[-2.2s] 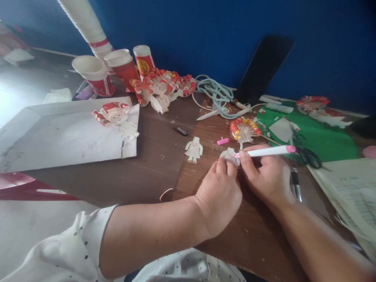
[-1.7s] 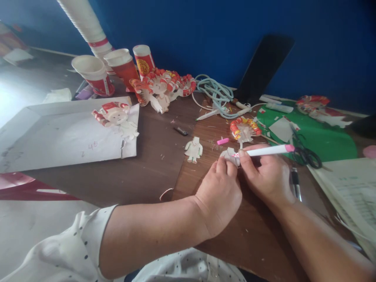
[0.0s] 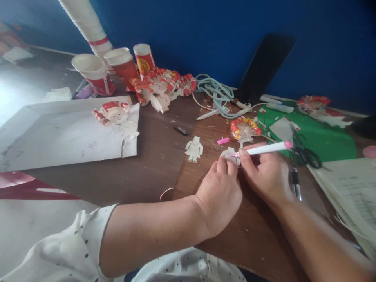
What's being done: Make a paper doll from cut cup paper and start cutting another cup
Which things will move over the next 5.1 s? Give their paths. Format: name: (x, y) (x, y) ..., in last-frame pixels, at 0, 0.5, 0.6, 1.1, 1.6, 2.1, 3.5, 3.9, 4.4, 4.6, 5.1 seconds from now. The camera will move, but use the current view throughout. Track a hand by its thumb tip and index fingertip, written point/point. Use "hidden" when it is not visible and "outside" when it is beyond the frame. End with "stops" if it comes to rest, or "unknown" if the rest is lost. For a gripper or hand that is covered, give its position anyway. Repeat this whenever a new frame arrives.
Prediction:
white marker with pink ends: (263, 150) (263, 149) (264, 149) (265, 148) (266, 147) (266, 147) (267, 146) (267, 146) (279, 150) (268, 159) (255, 163)
right hand: (240, 150)/(242, 152) (241, 150)/(243, 152) (241, 150)/(242, 152) (242, 149)/(243, 150) (242, 149)/(244, 150) (243, 148)/(244, 150) (244, 147)/(245, 149) (244, 148)/(245, 149) (254, 146)/(251, 141) (254, 149)/(253, 140) (241, 159)/(245, 151)

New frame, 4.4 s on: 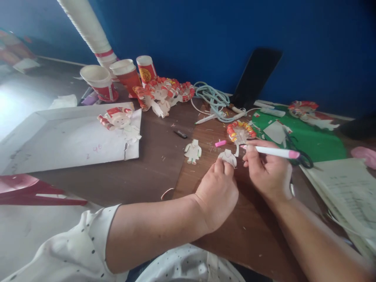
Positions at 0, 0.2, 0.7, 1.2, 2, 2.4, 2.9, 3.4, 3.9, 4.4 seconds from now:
white marker with pink ends: (270, 151) (261, 159) (250, 164) (249, 162) (274, 159) (272, 160) (269, 159) (266, 160) (251, 159) (242, 165)
white paper doll body cutout: (227, 159) (227, 160) (226, 159) (227, 158) (240, 148) (239, 149) (239, 151) (238, 151) (229, 159) (228, 158)
left hand: (233, 183)/(229, 172) (230, 183)/(227, 174) (231, 183)/(227, 173) (230, 185)/(225, 176) (235, 160)/(237, 145) (230, 147)/(228, 154) (238, 148)/(231, 151) (238, 148)/(230, 152) (225, 155)/(221, 139) (225, 174)/(227, 172)
right hand: (248, 147)/(245, 143) (249, 150)/(247, 142) (237, 160)/(241, 153) (238, 160)/(242, 152) (251, 149)/(261, 143) (250, 149)/(258, 144) (249, 151)/(256, 144) (246, 152)/(253, 144) (240, 158)/(241, 149) (235, 161)/(236, 154)

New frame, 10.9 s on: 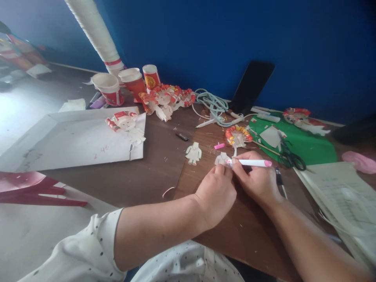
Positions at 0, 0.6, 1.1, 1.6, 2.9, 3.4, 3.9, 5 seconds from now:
white marker with pink ends: (249, 162) (248, 161) (256, 162) (252, 162) (246, 160) (248, 161) (246, 160) (263, 159)
right hand: (233, 160)/(235, 161) (232, 160)/(234, 162) (238, 158)/(240, 160) (235, 159)/(237, 161) (231, 159)/(233, 160) (231, 158)/(234, 158) (230, 157)/(232, 158) (243, 154)/(244, 153)

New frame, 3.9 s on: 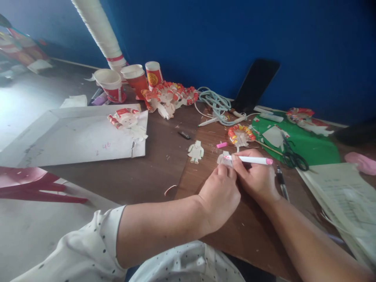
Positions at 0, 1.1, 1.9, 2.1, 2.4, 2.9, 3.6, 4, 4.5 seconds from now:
white marker with pink ends: (249, 159) (267, 158) (252, 158) (250, 157) (248, 157) (247, 158) (246, 157) (257, 159) (247, 163)
right hand: (233, 156)/(234, 157) (246, 153)/(247, 152) (235, 155)/(237, 155) (234, 155)/(235, 155) (234, 155)/(235, 155) (232, 155)/(233, 156) (232, 155)/(232, 155) (245, 154)/(244, 150) (236, 160)/(240, 153)

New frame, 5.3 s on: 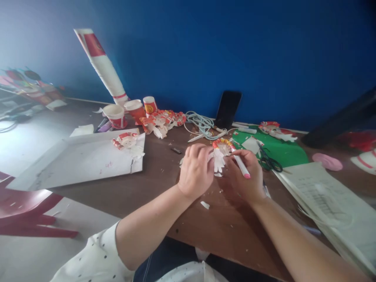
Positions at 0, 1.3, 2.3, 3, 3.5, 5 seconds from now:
left hand: (212, 159)/(213, 149) (215, 155)/(212, 156) stops

